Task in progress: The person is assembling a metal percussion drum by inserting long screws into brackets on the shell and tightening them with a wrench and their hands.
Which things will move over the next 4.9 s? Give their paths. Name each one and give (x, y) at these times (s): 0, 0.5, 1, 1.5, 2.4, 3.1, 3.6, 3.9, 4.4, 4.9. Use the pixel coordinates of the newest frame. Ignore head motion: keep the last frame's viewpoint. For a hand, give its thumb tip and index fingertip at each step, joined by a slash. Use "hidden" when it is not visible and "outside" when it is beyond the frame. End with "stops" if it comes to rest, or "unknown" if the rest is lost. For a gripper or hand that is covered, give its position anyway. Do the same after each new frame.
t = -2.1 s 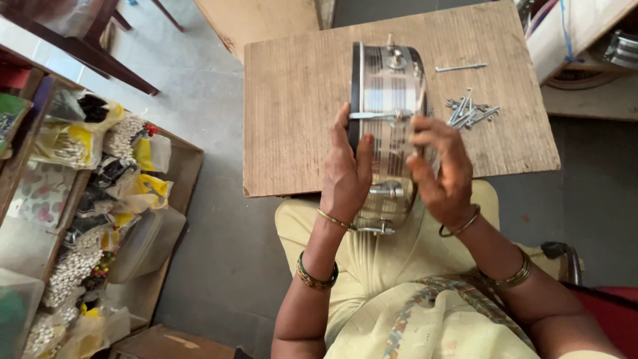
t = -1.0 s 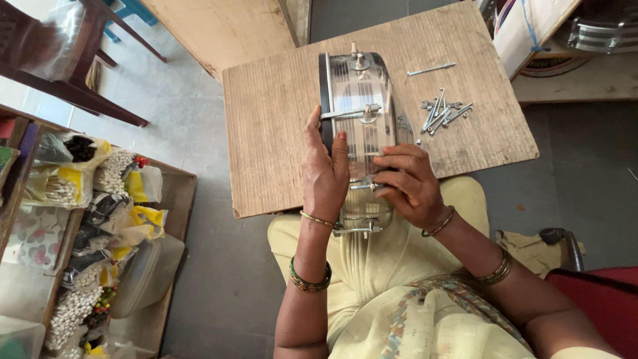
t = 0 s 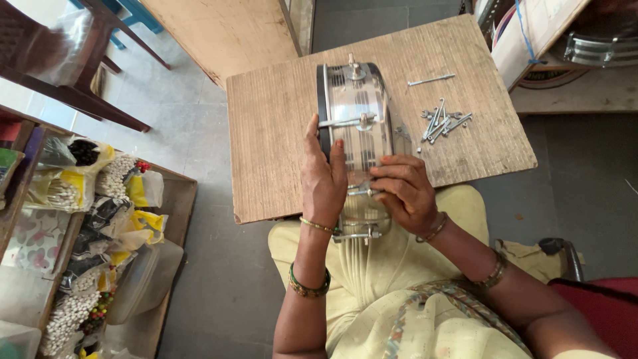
steel drum with black rim: (359, 148) (367, 155) (369, 162) (367, 167) (361, 166) (350, 162) (346, 168) (353, 163) (353, 159) (354, 156)
left hand: (338, 138)/(312, 110) (350, 161)/(322, 132) (347, 166)/(321, 136) (345, 170)/(318, 142) (340, 170)/(313, 141) (334, 171)/(307, 144) (333, 172)/(303, 143) (338, 172)/(309, 143) (336, 169)/(308, 141) (336, 162)/(309, 134)
right hand: (372, 195)/(376, 185) (379, 135)/(382, 125) (376, 141)/(381, 135) (372, 154)/(377, 141) (367, 149)/(372, 139) (363, 142)/(363, 140) (367, 143)/(368, 142) (368, 142)/(369, 141) (364, 154)/(372, 144) (402, 136)/(393, 131)

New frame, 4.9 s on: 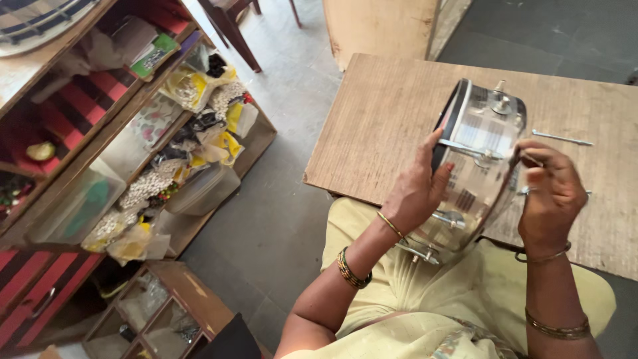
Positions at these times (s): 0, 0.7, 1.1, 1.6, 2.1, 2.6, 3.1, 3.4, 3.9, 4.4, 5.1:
steel drum with black rim: (471, 168) (474, 177) (469, 172) (471, 163) (463, 161) (455, 163) (460, 164) (454, 165) (440, 172) (444, 176) (450, 169)
left hand: (449, 165)/(435, 127) (468, 141)/(454, 108) (463, 132)/(446, 102) (457, 112)/(443, 85) (445, 108)/(423, 87) (429, 104)/(413, 85) (432, 121)/(420, 92) (435, 141)/(418, 114) (407, 166)/(393, 141) (391, 196)/(378, 161) (391, 229)/(380, 195)
right hand: (535, 171)/(526, 162) (450, 269)/(459, 249) (461, 266)/(468, 267) (456, 286)/(483, 299) (502, 296)/(523, 311) (452, 287)/(466, 289) (498, 219)/(490, 217) (491, 193)/(471, 198) (468, 144)/(451, 146) (481, 145)/(460, 148) (511, 118)/(484, 121)

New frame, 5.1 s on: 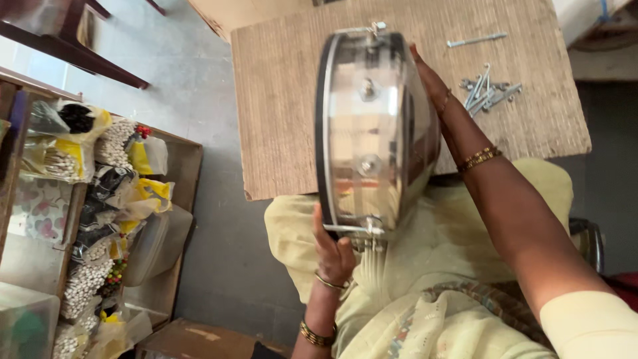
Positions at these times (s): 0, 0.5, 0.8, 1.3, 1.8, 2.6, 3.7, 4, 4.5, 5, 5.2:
steel drum with black rim: (377, 134) (362, 120) (358, 120) (373, 114) (371, 119) (396, 133) (380, 130) (379, 129) (390, 132) (393, 132) (392, 127)
long hooked screw: hidden hidden hidden (486, 104) (479, 117) (516, 103) (380, 102) (407, 93) (397, 112) (379, 112) (377, 109)
left hand: (345, 234)/(318, 204) (376, 172)/(306, 148) (331, 152)/(313, 142) (321, 158)/(301, 145) (323, 157)/(306, 142) (362, 123)/(328, 89) (357, 114)/(327, 77) (351, 113)/(323, 76) (363, 120)/(330, 80) (362, 118)/(340, 85) (346, 118)/(340, 93)
right hand: (414, 49)/(391, 59) (415, 61)/(403, 60) (426, 104)/(413, 110) (463, 118)/(474, 124) (471, 134)/(479, 137) (537, 112)/(532, 99) (366, 97)/(374, 74) (427, 64)/(423, 60) (414, 129)/(425, 113) (406, 113)/(416, 104) (405, 110)/(413, 101)

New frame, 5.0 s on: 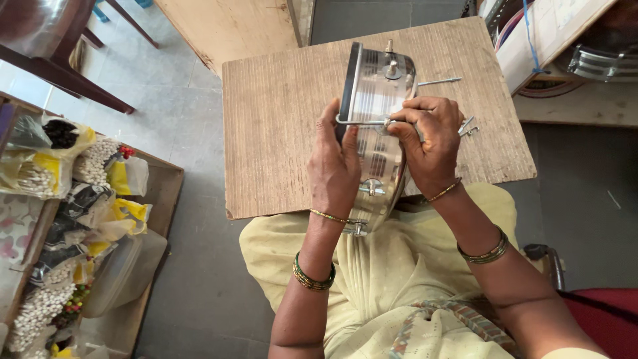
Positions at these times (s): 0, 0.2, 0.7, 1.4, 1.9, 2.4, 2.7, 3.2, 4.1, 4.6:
left hand: (351, 127)/(333, 99) (338, 126)/(333, 105) (343, 122)/(330, 111) (359, 130)/(338, 109) (358, 130)/(338, 107) (360, 130)/(340, 106) (361, 132)/(343, 108) (358, 131)/(337, 105) (359, 131)/(334, 105) (365, 132)/(341, 112)
right hand: (387, 124)/(395, 117) (387, 121)/(393, 114) (388, 124)/(396, 108) (395, 123)/(402, 117) (401, 125)/(410, 112) (404, 116)/(405, 113) (405, 116)/(405, 114) (425, 113)/(402, 108) (412, 125)/(407, 110) (399, 122)/(408, 117)

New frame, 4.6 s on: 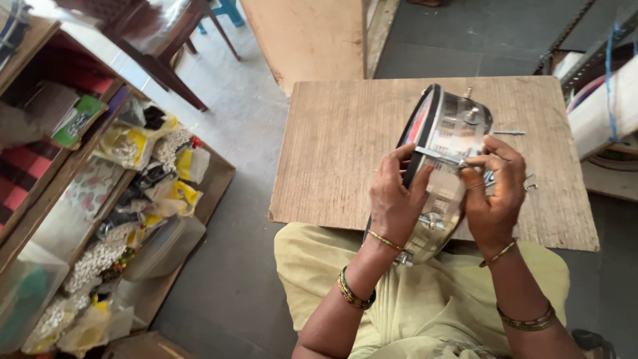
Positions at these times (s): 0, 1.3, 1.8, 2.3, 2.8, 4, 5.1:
steel drum with black rim: (441, 172) (433, 174) (431, 173) (432, 170) (436, 171) (436, 172) (390, 201)
long hooked screw: (442, 158) (437, 157) (435, 157) (430, 154) (431, 155) (409, 182) (391, 238)
left hand: (430, 168)/(411, 146) (429, 168)/(409, 148) (425, 166)/(406, 148) (422, 164)/(404, 144) (420, 163)/(404, 144) (397, 182)/(385, 160) (379, 178)/(363, 162)
right hand: (464, 166)/(473, 163) (462, 155)/(469, 162) (456, 160)/(463, 165) (450, 164)/(460, 159) (453, 157)/(460, 161) (432, 192)/(441, 184) (429, 230)/(412, 232)

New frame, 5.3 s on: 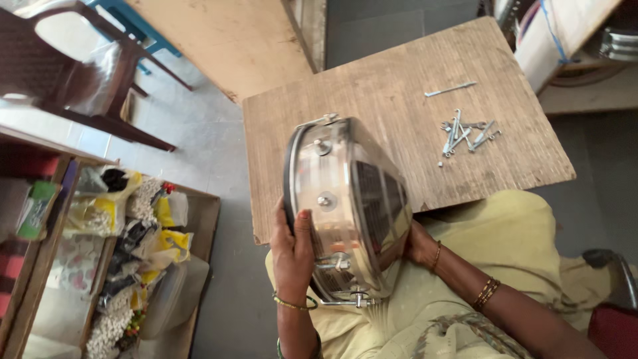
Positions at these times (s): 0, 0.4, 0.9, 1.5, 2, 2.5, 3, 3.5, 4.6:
steel drum with black rim: (345, 209) (360, 191) (347, 180) (356, 173) (367, 175) (360, 177) (358, 180) (355, 185) (360, 183)
long hooked screw: (332, 263) (344, 278) (350, 261) (347, 242) (354, 236) (352, 226) (354, 222) (353, 228) (362, 231)
long hooked screw: hidden hidden hidden hidden (460, 153) (449, 151) (387, 169) (343, 172) (353, 172)
left hand: (304, 211)/(289, 194) (314, 227)/(301, 204) (317, 206)/(299, 187) (319, 187)/(300, 167) (332, 174)/(313, 152) (328, 168)/(308, 147) (331, 163)/(309, 141) (333, 167)/(308, 142) (340, 177)/(313, 147)
right hand: (395, 211)/(378, 220) (395, 177)/(380, 184) (418, 189)/(412, 194) (445, 149)/(459, 154) (454, 158)/(454, 161) (466, 152)/(465, 148) (381, 173)/(395, 161) (334, 175)/(343, 161) (361, 179)/(374, 172)

